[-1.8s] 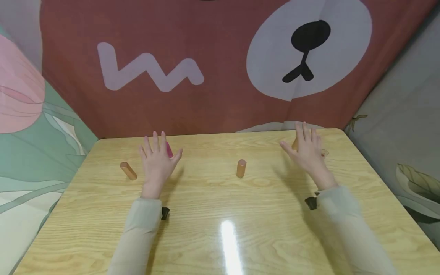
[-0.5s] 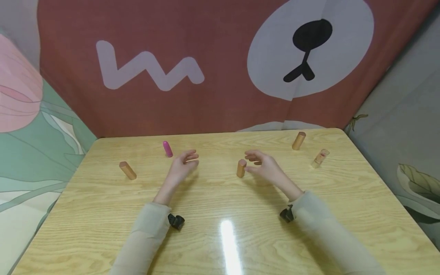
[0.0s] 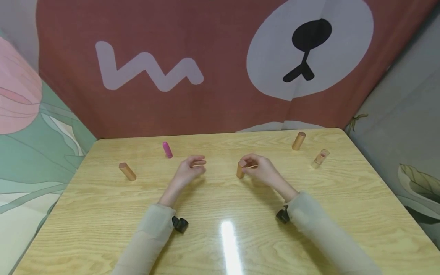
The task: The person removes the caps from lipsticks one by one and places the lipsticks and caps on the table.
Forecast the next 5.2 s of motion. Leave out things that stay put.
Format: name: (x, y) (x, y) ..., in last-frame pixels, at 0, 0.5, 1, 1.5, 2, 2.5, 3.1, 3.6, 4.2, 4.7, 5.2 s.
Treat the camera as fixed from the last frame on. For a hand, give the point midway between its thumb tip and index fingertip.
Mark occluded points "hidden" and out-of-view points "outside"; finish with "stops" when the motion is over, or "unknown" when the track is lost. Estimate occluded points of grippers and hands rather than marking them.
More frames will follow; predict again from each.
rose gold lipstick: (240, 174) (239, 174) (231, 172) (230, 167) (232, 166) (233, 168) (234, 164) (234, 165) (234, 164) (235, 164) (230, 163)
rose gold lipstick cap: (241, 165) (241, 165) (236, 161) (237, 158) (237, 156) (237, 154) (239, 152) (240, 153) (240, 152) (246, 148) (250, 144)
left hand: (206, 163) (212, 164) (227, 166) (236, 167) (238, 163) (238, 162) (239, 160) (239, 159) (239, 159) (239, 162) (233, 160)
right hand: (243, 165) (243, 165) (240, 158) (240, 155) (240, 152) (240, 151) (242, 149) (242, 150) (243, 150) (248, 145) (254, 143)

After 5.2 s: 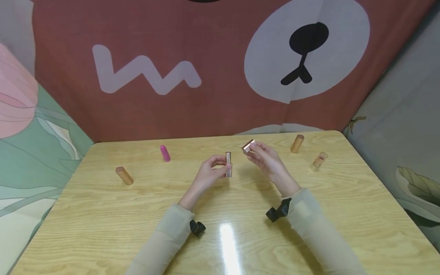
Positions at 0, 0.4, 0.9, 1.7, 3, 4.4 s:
rose gold lipstick: (228, 166) (221, 165) (216, 164) (214, 166) (211, 170) (209, 170)
rose gold lipstick cap: (249, 147) (250, 150) (255, 152) (262, 153) (267, 160) (269, 163)
left hand: (232, 163) (224, 161) (220, 161) (217, 162) (214, 165) (213, 167)
right hand: (253, 145) (254, 148) (257, 149) (263, 150) (267, 160) (271, 162)

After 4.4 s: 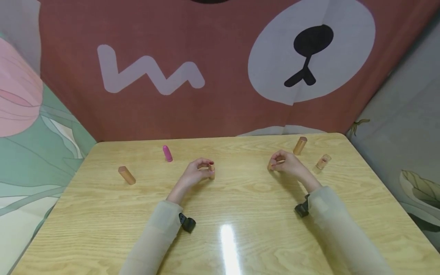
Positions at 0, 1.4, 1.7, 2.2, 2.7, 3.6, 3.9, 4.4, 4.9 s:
pink lipstick: (169, 158) (169, 158) (169, 158) (169, 158) (169, 158) (170, 158) (176, 156) (194, 147) (219, 148)
pink lipstick cap: (166, 150) (166, 150) (166, 150) (166, 150) (166, 150) (165, 150) (167, 148) (184, 141) (208, 142)
left hand: (215, 168) (203, 164) (191, 155) (171, 146) (166, 146) (166, 148) (166, 144) (182, 136) (206, 137)
right hand: (273, 164) (272, 166) (272, 166) (271, 167) (271, 166) (272, 157) (272, 149) (258, 145) (245, 144)

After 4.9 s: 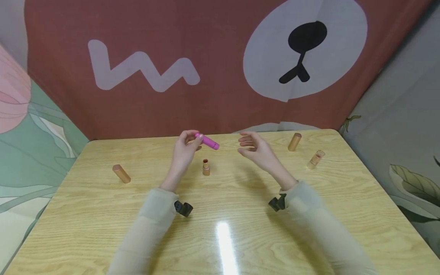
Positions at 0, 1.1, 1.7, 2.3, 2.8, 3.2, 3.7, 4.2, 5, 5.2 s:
pink lipstick: (214, 145) (231, 150) (232, 152) (233, 152) (233, 153) (236, 155) (239, 151) (241, 150) (243, 153) (244, 155)
pink lipstick cap: (203, 139) (222, 143) (222, 143) (223, 145) (223, 146) (215, 141) (211, 141) (194, 140) (187, 152) (187, 154)
left hand: (202, 134) (226, 141) (227, 143) (227, 144) (228, 146) (219, 140) (213, 138) (196, 137) (190, 150) (190, 152)
right hand: (241, 141) (230, 148) (230, 151) (232, 153) (232, 154) (239, 158) (242, 156) stops

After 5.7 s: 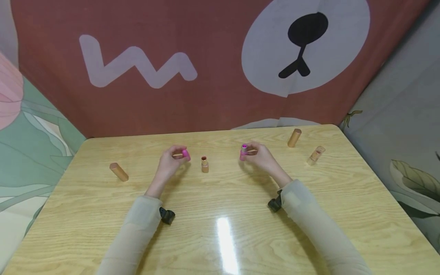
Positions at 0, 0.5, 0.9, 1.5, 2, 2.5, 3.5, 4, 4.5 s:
pink lipstick: (243, 153) (243, 156) (242, 158) (242, 159) stops
pink lipstick cap: (186, 155) (188, 158) (189, 161) (189, 162) (189, 162) stops
left hand: (189, 153) (192, 158) (192, 160) (192, 161) (193, 162) (193, 163) (186, 159) (175, 150) (154, 144)

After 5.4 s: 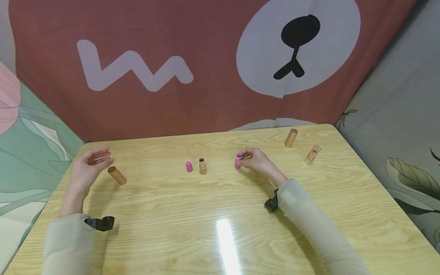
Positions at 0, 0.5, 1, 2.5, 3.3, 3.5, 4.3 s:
rose gold lipstick: (118, 175) (118, 175) (117, 176) (160, 157) (199, 161) (205, 161) (210, 162)
left hand: (112, 155) (114, 163) (120, 169) (153, 153) (193, 156) (199, 155) (206, 158)
right hand: (239, 160) (239, 160) (239, 161) (232, 147) (217, 160) (216, 161) (215, 167)

